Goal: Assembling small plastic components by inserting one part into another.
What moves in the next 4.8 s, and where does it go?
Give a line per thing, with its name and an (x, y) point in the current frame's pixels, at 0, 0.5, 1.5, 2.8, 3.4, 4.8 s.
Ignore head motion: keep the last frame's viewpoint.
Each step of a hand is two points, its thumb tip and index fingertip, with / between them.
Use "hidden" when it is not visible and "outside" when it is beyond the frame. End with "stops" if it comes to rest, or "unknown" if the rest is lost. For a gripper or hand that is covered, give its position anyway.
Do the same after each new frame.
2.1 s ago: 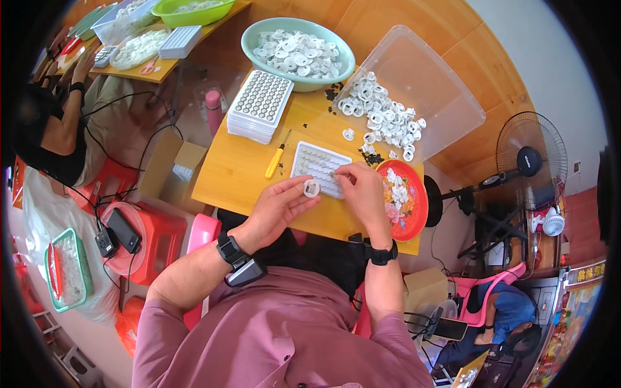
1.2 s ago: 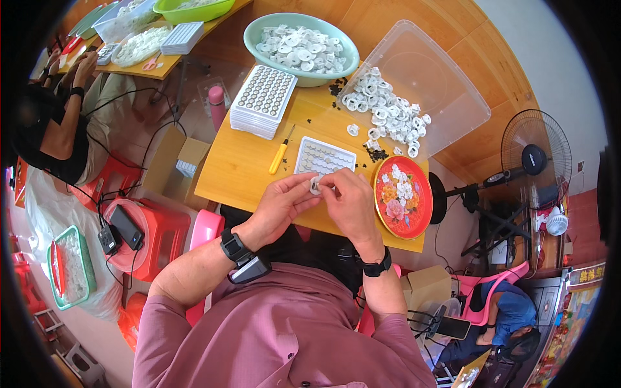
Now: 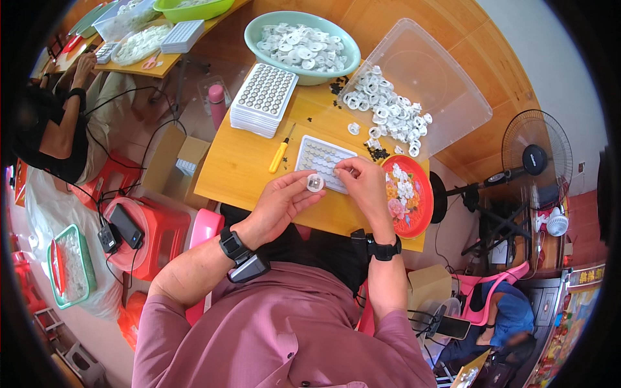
small white plastic cover: hidden hidden hidden hidden (353, 173) (312, 180)
silver button cell battery: (335, 171) hidden hidden (313, 192) (311, 182) hidden
right hand: (341, 172)/(342, 167) (323, 182)/(325, 183) (319, 183)/(319, 183) (382, 171)/(383, 173) (359, 175)/(359, 172) (321, 184)/(318, 177)

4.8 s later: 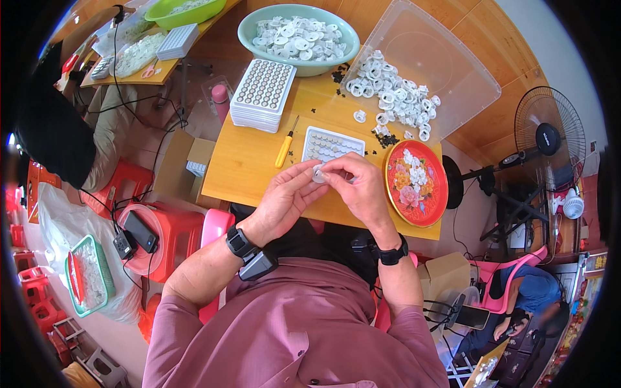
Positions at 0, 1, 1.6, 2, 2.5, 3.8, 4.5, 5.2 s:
round white plastic housing: hidden hidden hidden hidden hidden (364, 93) (333, 154) (323, 169)
right hand: (328, 175)/(325, 169) (327, 177)/(326, 170) (328, 179)/(328, 168) (327, 182)/(329, 174) (324, 183)/(325, 168) (369, 94)/(369, 86) (338, 153)/(331, 150) (331, 170)/(332, 163)

